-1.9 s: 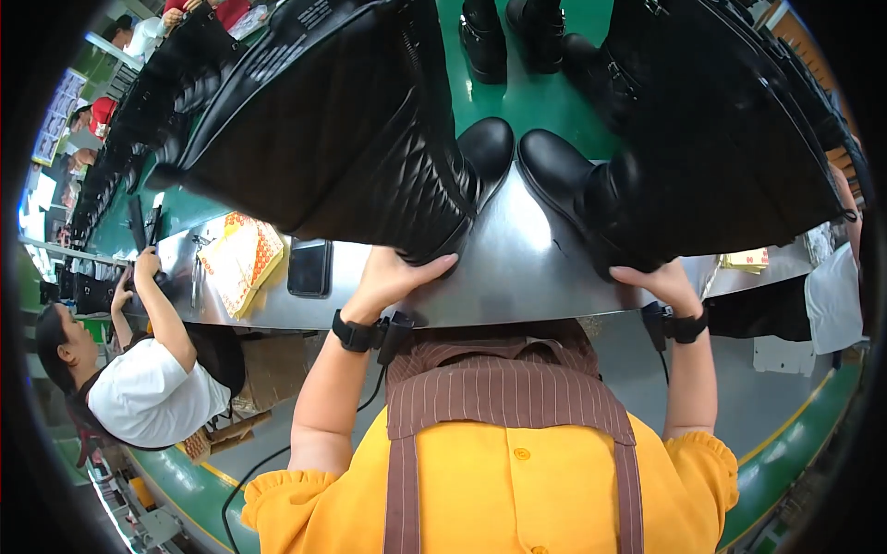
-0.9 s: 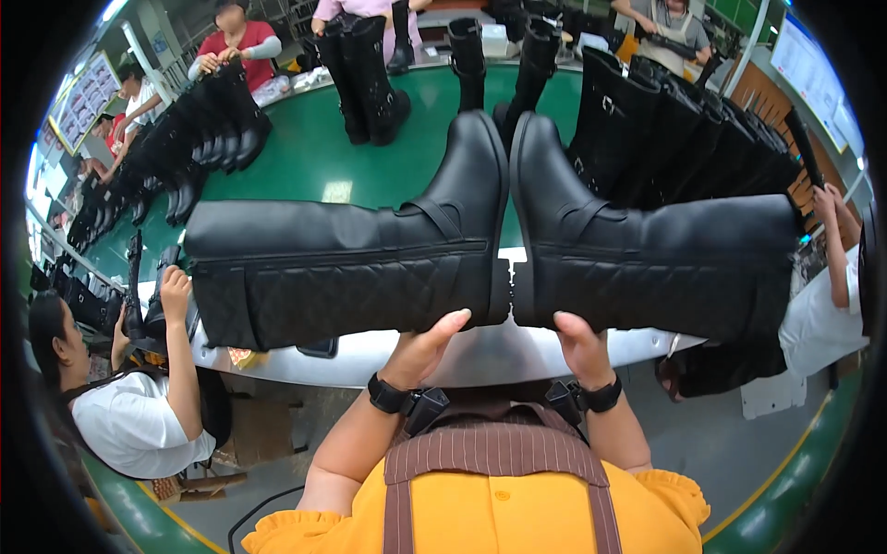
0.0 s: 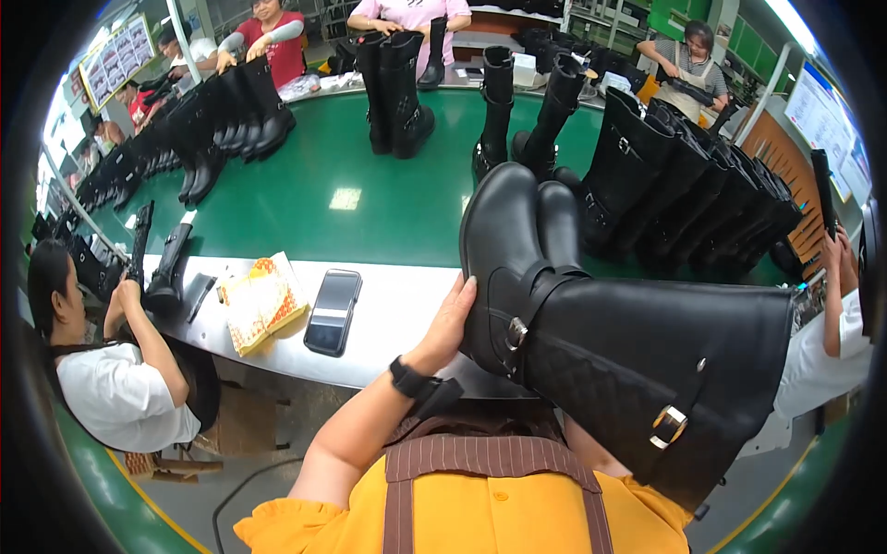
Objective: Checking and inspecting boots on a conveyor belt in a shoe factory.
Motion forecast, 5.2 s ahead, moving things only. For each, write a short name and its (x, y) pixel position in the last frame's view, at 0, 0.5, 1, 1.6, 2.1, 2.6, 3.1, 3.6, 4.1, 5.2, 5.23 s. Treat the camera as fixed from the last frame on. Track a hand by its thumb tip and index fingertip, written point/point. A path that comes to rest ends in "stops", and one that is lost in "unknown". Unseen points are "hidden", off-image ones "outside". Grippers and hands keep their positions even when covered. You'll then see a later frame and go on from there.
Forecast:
tall black quilted boot: (610, 346) (478, 208) (439, 219) (437, 183) (438, 182) (486, 221) (602, 306) (606, 281) (611, 267) (483, 93) (481, 93)
tall black quilted boot: (561, 229) (591, 215) (545, 212) (547, 194) (550, 193) (588, 221) (643, 356) (644, 303) (640, 290) (457, 95) (456, 96)
tall black quilted boot: (495, 111) (495, 111) (495, 111) (495, 111) (495, 111) (495, 111) (495, 111) (495, 111) (427, 103) (314, 121) (313, 119)
tall black quilted boot: (552, 118) (552, 118) (552, 118) (552, 118) (552, 118) (552, 118) (552, 118) (552, 118) (462, 118) (358, 137) (358, 136)
left hand: (468, 282)/(471, 258) (416, 279)/(456, 267) (401, 288)/(431, 275) (401, 295)/(424, 276) (404, 297)/(424, 279) (416, 303)/(455, 292) (502, 306)/(531, 318) (545, 157)/(503, 131) (454, 130)/(442, 128) (352, 163)/(313, 156) (350, 162)/(314, 156)
right hand: (570, 292)/(543, 280) (597, 299)/(563, 284) (586, 299)/(556, 289) (578, 305)/(550, 295) (578, 308)/(554, 296) (537, 333)/(551, 294) (583, 325)/(576, 299) (611, 334)/(621, 319) (615, 343)/(634, 320) (455, 164)/(469, 141) (457, 171)/(468, 148)

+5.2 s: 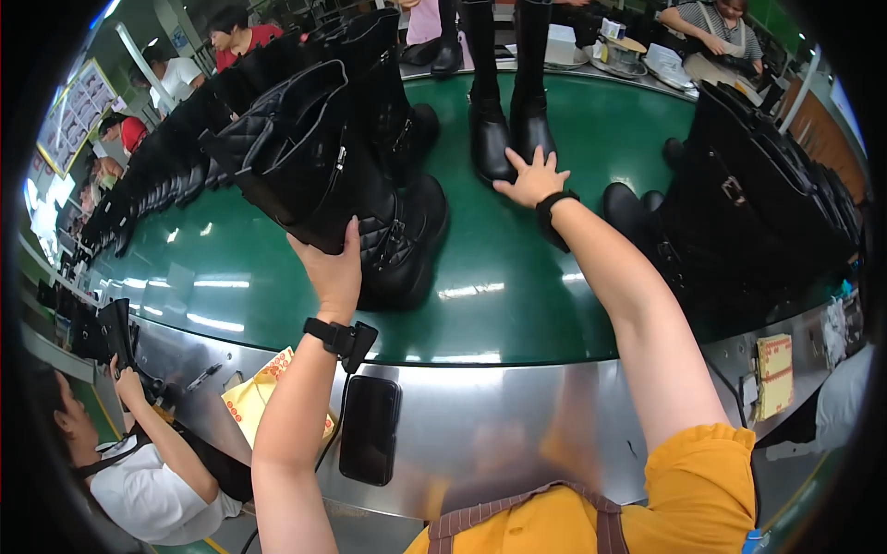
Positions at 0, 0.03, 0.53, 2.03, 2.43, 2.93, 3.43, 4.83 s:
tall black quilted boot: (531, 86) (530, 88) (527, 117) stops
tall black quilted boot: (486, 86) (486, 88) (559, 117) stops
tall black quilted boot: (284, 166) (282, 165) (297, 171) (543, 428) (542, 437) (516, 394) (514, 376) outside
tall black quilted boot: (353, 187) (353, 187) (369, 184) (777, 390) stops
left hand: (354, 220)/(297, 215) (351, 220)/(298, 216) (380, 228)/(339, 223) (562, 457)/(511, 391) (563, 461)/(496, 436) (547, 450)/(491, 414) (545, 448)/(490, 413) outside
right hand: (498, 184)/(511, 150) (501, 195)/(511, 161) (729, 333)/(759, 278) (675, 416)/(697, 387) (673, 436)/(687, 415) unknown

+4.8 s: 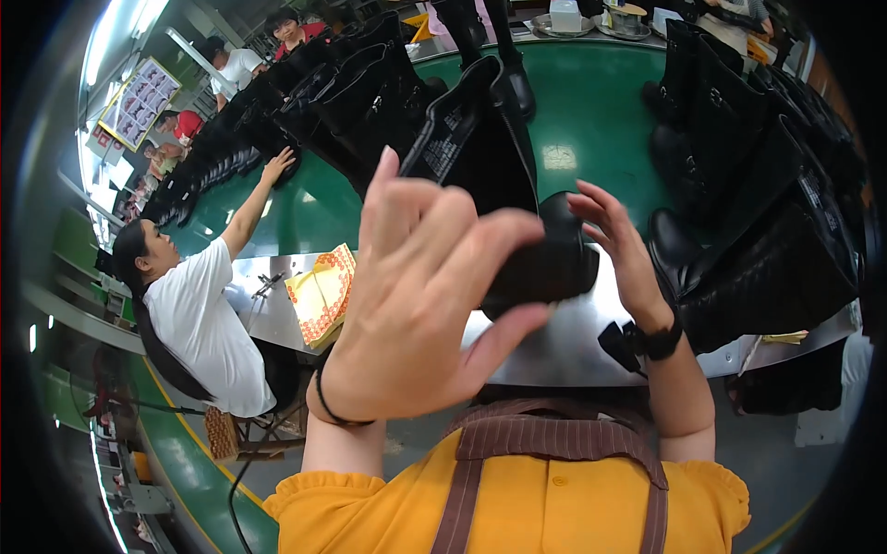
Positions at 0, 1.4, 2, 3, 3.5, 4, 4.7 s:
tall black quilted boot: (492, 187) (452, 217) (490, 199) (521, 207) (489, 215) (498, 210) (498, 210)
left hand: (530, 303)/(526, 230) (503, 300)/(493, 283) (523, 317)/(487, 274) (509, 286)/(421, 231) (519, 307)/(496, 280) (615, 310)/(614, 274) (768, 214)/(765, 152)
right hand: (606, 215)/(584, 190) (536, 302)/(543, 320) (539, 236)/(538, 277) (584, 213)/(564, 250) (653, 316)/(658, 285) (793, 330)/(824, 324) (814, 214)/(817, 196)

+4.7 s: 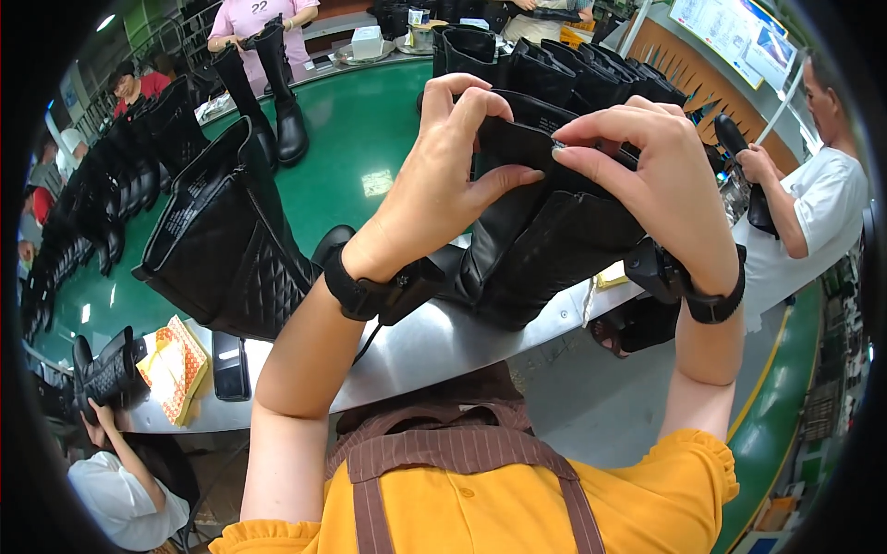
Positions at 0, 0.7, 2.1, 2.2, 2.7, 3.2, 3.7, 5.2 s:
tall black quilted boot: (238, 242) (238, 242) (238, 242) (238, 242) (238, 242) (238, 242) (238, 242) (260, 309)
tall black quilted boot: (547, 229) (553, 213) (553, 199) (551, 201) (557, 201) (555, 203) (558, 208) (548, 251)
left hand: (528, 174)/(506, 117) (500, 166)/(478, 147) (518, 199)/(524, 235) (518, 202)/(525, 238) (538, 204)/(536, 235) (540, 196)/(541, 228) (494, 186)/(517, 226) (343, 329)/(338, 301)
right hand: (575, 154)/(581, 137) (692, 92)/(689, 95) (496, 326)/(501, 295) (497, 325)/(501, 295) (628, 259)/(647, 199) (618, 211)/(657, 132) (489, 322)/(491, 280) (453, 321)/(441, 293)

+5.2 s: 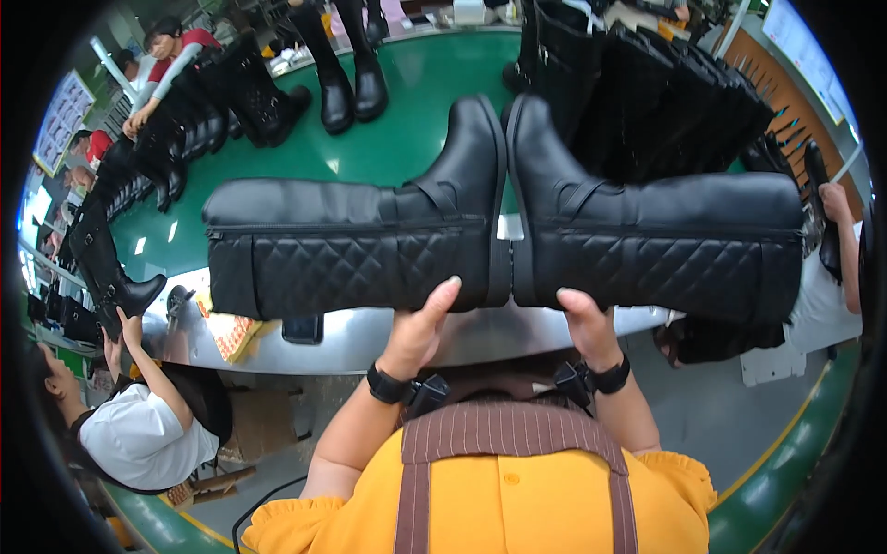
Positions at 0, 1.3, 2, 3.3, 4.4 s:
tall black quilted boot: (367, 249) (559, 268) (358, 191) (383, 190) (351, 178)
tall black quilted boot: (651, 242) (488, 182) (474, 167) (500, 160) (460, 176)
left hand: (453, 284)/(450, 254) (403, 246)/(448, 239) (343, 271)/(381, 247) (380, 268)/(414, 242) (477, 284)/(424, 236)
right hand: (565, 294)/(556, 263) (572, 238)/(529, 224) (556, 240)/(508, 236) (502, 309)/(534, 205) (472, 320)/(492, 236)

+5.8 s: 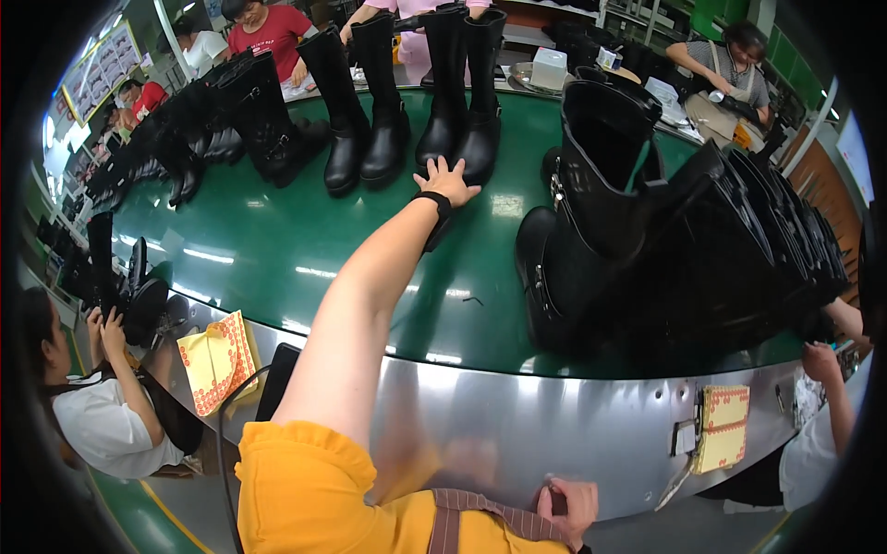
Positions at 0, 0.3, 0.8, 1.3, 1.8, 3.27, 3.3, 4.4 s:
tall black buckled boot: (589, 229) (589, 229) (596, 222) (261, 171) (254, 181) outside outside (442, 416)
tall black buckled boot: hidden hidden (650, 191) (348, 178) (337, 195) (589, 427) (605, 427) (688, 455)
left hand: (476, 188)/(460, 162) (510, 324)/(528, 300) (603, 267)/(581, 239) (333, 214)/(319, 206) (328, 246)/(290, 233) outside/(560, 551) outside (445, 495)/(436, 441)
right hand: (549, 488)/(555, 482) (545, 488)/(550, 484) (551, 484)/(552, 486) (548, 485)/(549, 487) (571, 487)/(574, 489) (544, 480)/(602, 441) (570, 479)/(610, 445) (524, 501)/(529, 499)

